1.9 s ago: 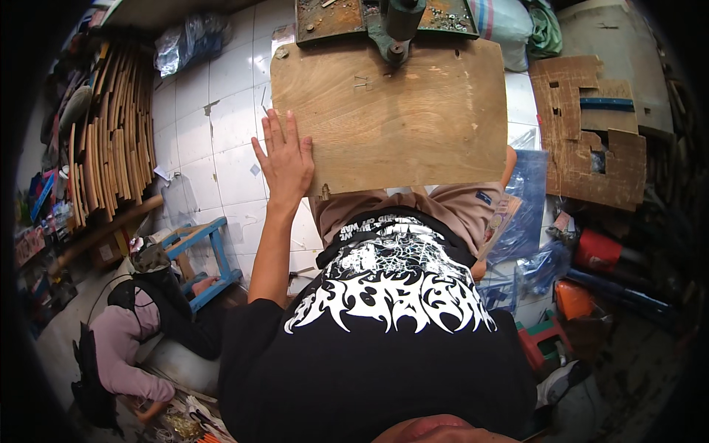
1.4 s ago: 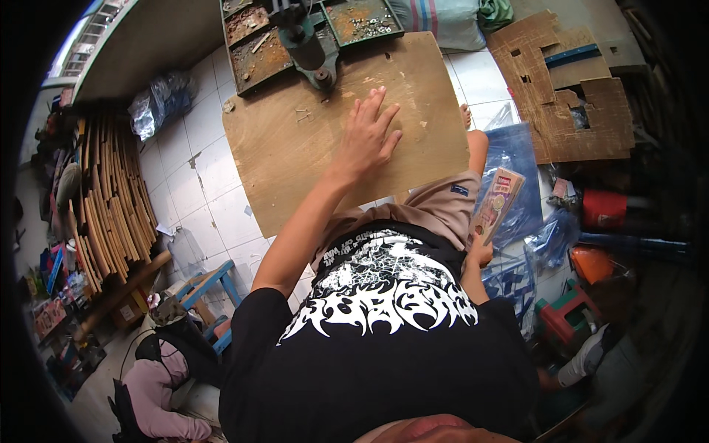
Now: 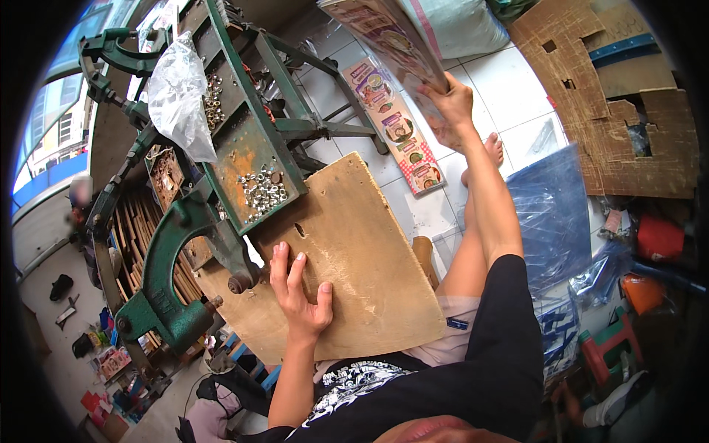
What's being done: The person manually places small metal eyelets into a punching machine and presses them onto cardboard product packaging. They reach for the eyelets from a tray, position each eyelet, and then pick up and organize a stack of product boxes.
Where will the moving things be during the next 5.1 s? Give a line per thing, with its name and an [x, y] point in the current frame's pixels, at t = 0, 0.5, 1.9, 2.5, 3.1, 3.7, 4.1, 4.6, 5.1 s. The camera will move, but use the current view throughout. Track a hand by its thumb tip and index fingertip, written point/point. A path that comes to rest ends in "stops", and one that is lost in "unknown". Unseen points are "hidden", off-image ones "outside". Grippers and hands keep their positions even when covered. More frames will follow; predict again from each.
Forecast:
stack of printed packaging cards: [390, 47] [399, 111] [389, 123] [387, 126] [386, 125] [394, 123] [396, 122] [391, 123] hidden
left hand: [323, 282]/[302, 256] [325, 294]/[299, 267] [324, 299]/[295, 273] [325, 296]/[298, 268] [322, 301]/[295, 273] [319, 299]/[291, 270] [320, 299]/[292, 269] [334, 283]/[313, 255] [342, 264]/[315, 236]
right hand: [421, 88]/[433, 75] [399, 116]/[409, 112] [397, 142]/[404, 119] [410, 128]/[428, 115] [403, 147]/[429, 124] [400, 181]/[423, 153] [407, 180]/[425, 150] [417, 161]/[436, 141] [497, 170]/[495, 168]

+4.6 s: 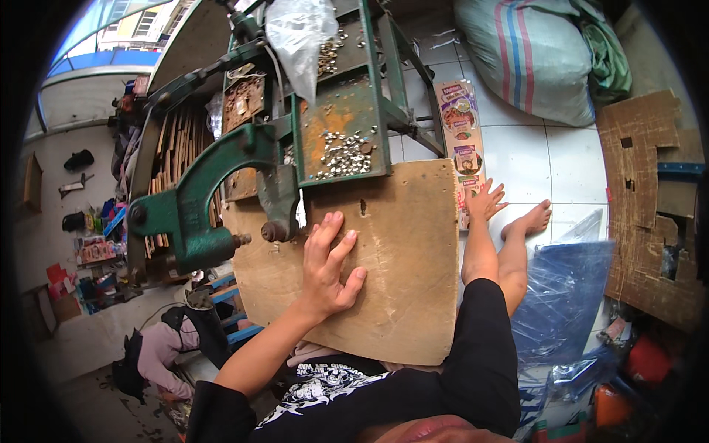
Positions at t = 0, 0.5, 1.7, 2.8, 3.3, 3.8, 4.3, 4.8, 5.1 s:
small metal hex key set: hidden [277, 236] [277, 236] [294, 241] [303, 240] [301, 245] [306, 240] [296, 222] [294, 217]
left hand: [363, 265]/[357, 230] [383, 250]/[370, 213] [295, 261]/[268, 231] [289, 237]/[280, 215] [301, 241]/[299, 236] [300, 249]/[295, 239] [305, 251]/[293, 227] [298, 238]/[280, 214] [300, 220]/[281, 199]
right hand: [472, 189]/[497, 178] [542, 229]/[540, 226] [303, 287]/[301, 268] [304, 255]/[296, 253] [309, 252]/[304, 244] [310, 249]/[306, 244] [316, 248]/[310, 242] [305, 231]/[297, 226] [300, 218]/[293, 216]

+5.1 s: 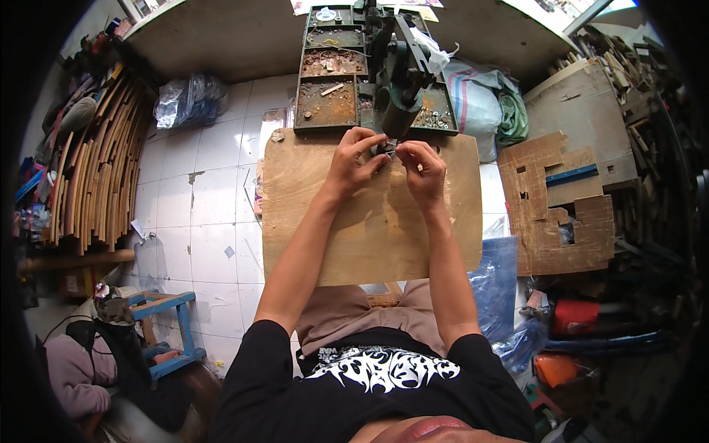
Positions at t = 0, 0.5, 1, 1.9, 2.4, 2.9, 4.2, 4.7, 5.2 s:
small metal hex key set: [393, 151] [393, 147] [408, 158] [391, 169] [394, 167] [455, 84] [442, 76] [443, 77] [460, 140]
left hand: [384, 160]/[385, 136] [384, 158]/[382, 137] [383, 160]/[384, 137] [387, 171]/[389, 155] [382, 171]/[389, 162] [376, 162]/[379, 128] [378, 159]/[381, 135] stops
right hand: [401, 151]/[401, 147] [401, 147]/[400, 144] [409, 158]/[411, 153] [393, 176]/[397, 170] [403, 173]/[401, 168] [451, 100]/[460, 89] [449, 86]/[450, 77] [449, 88]/[452, 81] [460, 143]/[464, 140]

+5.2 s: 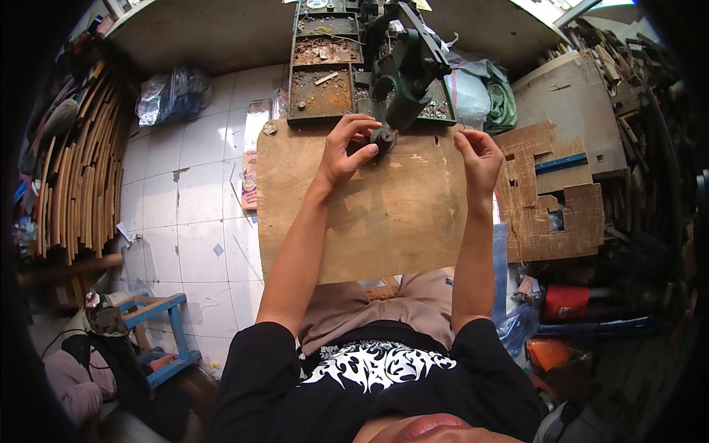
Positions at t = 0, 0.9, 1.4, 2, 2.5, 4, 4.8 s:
small metal hex key set: [458, 132] [439, 139] [438, 142] [438, 142] [440, 141] [442, 138] [438, 142]
right hand: [458, 135]/[461, 132] [449, 144]/[445, 137] [450, 141]/[440, 135] [448, 142]/[438, 138] [448, 137]/[446, 133] [445, 135]/[448, 134] [447, 141]/[439, 137]

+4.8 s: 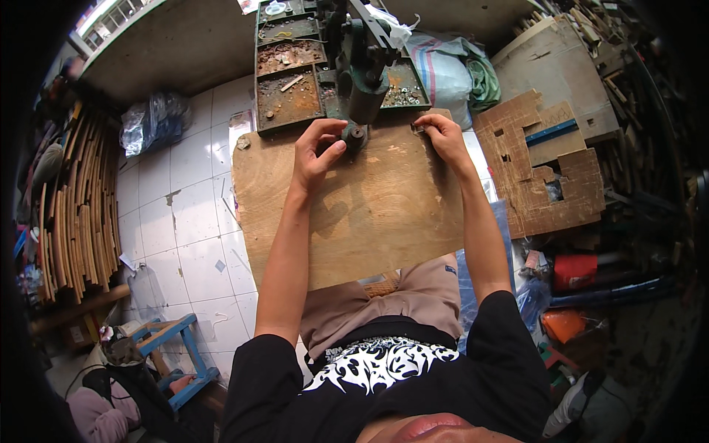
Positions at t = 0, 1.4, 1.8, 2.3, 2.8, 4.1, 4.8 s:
small metal hex key set: [418, 128] [418, 127] [425, 119] [420, 151] [383, 159] [368, 149] [370, 147]
left hand: [343, 144]/[343, 125] [342, 144]/[342, 126] [342, 143]/[342, 126] [336, 138]/[338, 120] [332, 130]/[338, 125] [360, 153]/[352, 124] [361, 149]/[352, 125]
right hand: [426, 125]/[418, 122] [429, 124]/[421, 122] [431, 120]/[424, 116] [426, 149]/[424, 141] [387, 157]/[386, 150] [376, 147]/[373, 141] [378, 142]/[378, 138]

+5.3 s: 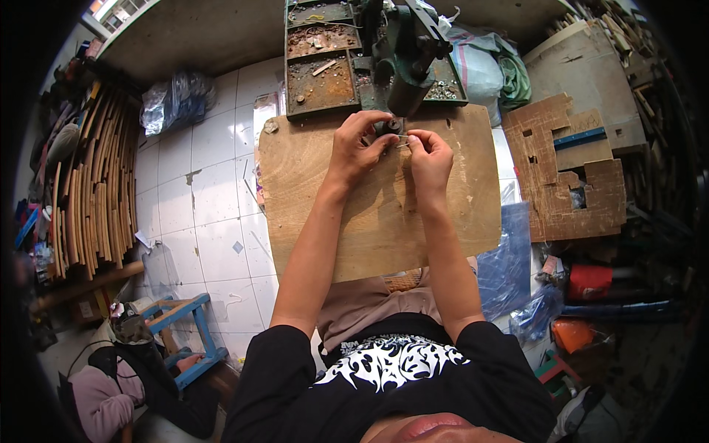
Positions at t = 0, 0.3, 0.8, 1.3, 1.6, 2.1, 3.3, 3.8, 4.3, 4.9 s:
round metal press die: [394, 124] [394, 124] [394, 124] [389, 124] [386, 120] [386, 118] [372, 105] [370, 106] [386, 119] [386, 121]
left hand: [395, 138]/[388, 117] [394, 138]/[387, 115] [389, 132]/[385, 116] [386, 127]/[383, 114] [384, 124]/[380, 113] [382, 118]/[383, 108] [366, 110]/[364, 98] [367, 109]/[365, 98] [387, 124]/[384, 109] [388, 126]/[383, 109]

